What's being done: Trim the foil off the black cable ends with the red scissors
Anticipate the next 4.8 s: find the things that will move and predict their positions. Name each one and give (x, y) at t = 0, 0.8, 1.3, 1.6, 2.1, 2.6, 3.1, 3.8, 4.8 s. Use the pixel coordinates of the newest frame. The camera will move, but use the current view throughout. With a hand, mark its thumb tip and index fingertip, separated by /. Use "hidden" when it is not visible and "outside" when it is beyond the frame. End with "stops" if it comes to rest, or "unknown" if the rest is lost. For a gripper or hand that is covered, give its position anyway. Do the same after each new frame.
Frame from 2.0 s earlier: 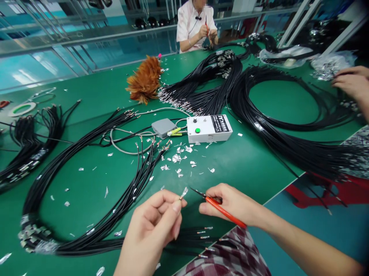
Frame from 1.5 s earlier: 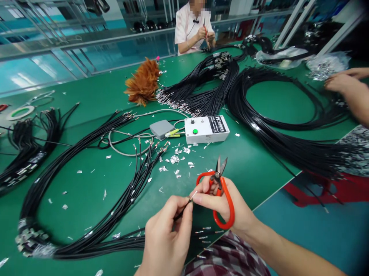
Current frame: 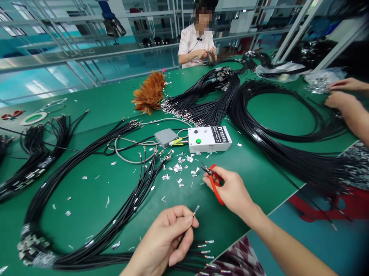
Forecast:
red scissors: (213, 181) (212, 198) (206, 207) (206, 206) (190, 212) (189, 212) (197, 210) (212, 204) (223, 207)
black cable: (192, 217) (186, 208) (183, 209) (173, 211) (167, 215) (169, 218) (175, 218) (164, 203) (172, 169)
left hand: (194, 213)/(196, 226) (187, 204)/(190, 213) (184, 207)/(186, 197) (172, 209)/(179, 197) (163, 213)/(174, 199) (165, 214)/(176, 200) (174, 213)/(176, 198) (165, 200)/(164, 190) (191, 219)/(193, 219)
right hand: (204, 183)/(207, 182) (190, 200)/(201, 201) (188, 205)/(196, 209) (187, 209)/(195, 206) (179, 215)/(192, 211) (182, 210)/(195, 212) (188, 213)/(202, 209) (197, 209)/(218, 211) (204, 212)/(204, 208)

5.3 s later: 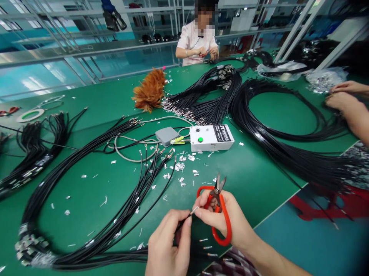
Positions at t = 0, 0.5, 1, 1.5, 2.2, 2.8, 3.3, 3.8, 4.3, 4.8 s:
red scissors: (216, 202) (215, 207) (204, 220) (204, 221) (210, 203) (206, 204) (210, 200) (208, 205) (201, 208) (195, 207)
black cable: (188, 217) (181, 212) (182, 212) (183, 211) (184, 213) (185, 222) (183, 213) (183, 212) (175, 209) (172, 211)
left hand: (192, 220)/(194, 221) (183, 212)/(183, 213) (187, 211)/(187, 220) (187, 212)/(186, 221) (189, 213)/(187, 220) (186, 216)/(188, 233) (186, 210)/(189, 221) (187, 209)/(184, 221) (179, 208)/(178, 203) (175, 212)/(174, 205)
right hand: (196, 212)/(202, 208) (195, 218)/(203, 211) (189, 239)/(209, 227) (190, 237)/(211, 226) (187, 217)/(196, 207) (188, 207)/(195, 206) (191, 208)/(197, 203) (188, 211)/(195, 208) (191, 208)/(195, 206) (187, 209)/(200, 203)

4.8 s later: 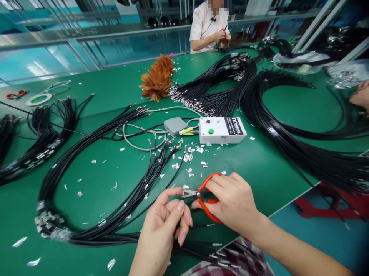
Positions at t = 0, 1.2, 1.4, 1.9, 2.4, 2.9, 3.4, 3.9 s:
red scissors: (204, 197) (208, 198) (209, 202) (217, 189) (215, 191) (212, 202) (205, 205) (204, 206)
black cable: (182, 199) (187, 203) (188, 202) (193, 204) (189, 201) (189, 203) (178, 204) (183, 208)
left hand: (186, 200)/(183, 194) (193, 201)/(186, 206) (192, 202)/(186, 207) (196, 204)/(196, 210) (191, 201)/(191, 205) (191, 202)/(188, 190) (182, 203)/(183, 188) (187, 207)/(186, 191)
right hand: (196, 198)/(209, 194) (203, 196)/(215, 196) (205, 199)/(218, 201) (196, 199)/(207, 195) (194, 199)/(204, 194) (193, 200)/(202, 202) (194, 209)/(207, 204) (195, 206)/(209, 205)

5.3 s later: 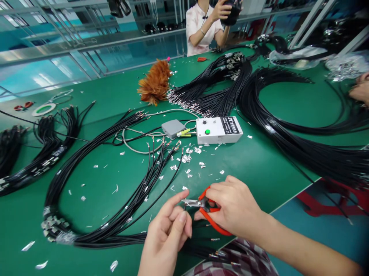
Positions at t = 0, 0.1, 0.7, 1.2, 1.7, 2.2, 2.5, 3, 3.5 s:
red scissors: (206, 206) (207, 206) (208, 205) (210, 210) (217, 190) (224, 204) (223, 199) (224, 198) (230, 208)
black cable: (185, 209) (185, 209) (186, 210) (186, 212) (196, 214) (197, 217) (196, 215) (195, 214) (196, 210)
left hand: (189, 207)/(187, 193) (188, 208)/(186, 194) (189, 208)/(185, 191) (190, 210)/(184, 193) (197, 215)/(193, 213) (204, 213)/(208, 222) (203, 212)/(206, 223) (199, 213)/(201, 218) (197, 211)/(199, 213)
right hand: (196, 210)/(214, 206) (195, 210)/(214, 206) (199, 211)/(213, 203) (203, 212)/(220, 209) (199, 212)/(206, 198) (206, 211)/(214, 207) (203, 208)/(210, 204) (201, 205)/(212, 202) (205, 207)/(216, 208)

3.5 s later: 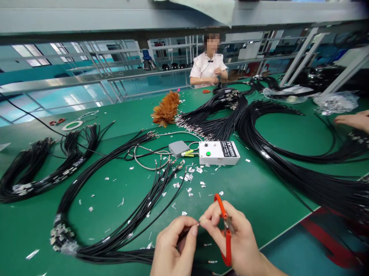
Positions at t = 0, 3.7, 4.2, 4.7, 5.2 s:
red scissors: (227, 226) (213, 205) (212, 209) (214, 214) (215, 214)
black cable: (195, 225) (186, 178) stops
right hand: (204, 223)/(214, 225) (198, 213)/(201, 211) (199, 214)/(203, 214) (200, 215)/(203, 217) (197, 219)/(205, 215)

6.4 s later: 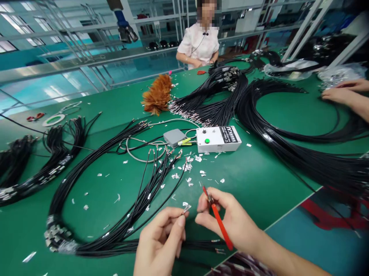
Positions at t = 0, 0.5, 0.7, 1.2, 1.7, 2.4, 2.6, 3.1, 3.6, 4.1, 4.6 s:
red scissors: (215, 211) (208, 223) (210, 221) (209, 223) (212, 202) (206, 199) (202, 194) (215, 204) (210, 206) (209, 212) (202, 216)
black cable: (182, 215) (186, 214) (187, 212) (188, 212) (184, 213) (186, 218) (188, 219) (188, 211) (185, 210) (185, 213) (175, 215)
left hand: (186, 215)/(185, 216) (187, 217)/(187, 219) (190, 216)/(189, 222) (190, 217)/(189, 226) (188, 215)/(187, 220) (190, 215)/(190, 231) (191, 216)/(191, 232) (192, 209)/(187, 219) (188, 209)/(188, 205) (184, 204)/(187, 212) (172, 202)/(175, 213)
right hand: (197, 218)/(205, 213) (192, 238)/(214, 228) (195, 239)/(215, 231) (191, 233)/(216, 227) (188, 210)/(201, 206) (187, 215)/(197, 205) (191, 193)/(197, 192) (192, 209)/(202, 205) (188, 210)/(200, 208) (189, 212)/(197, 214) (188, 224)/(203, 215)

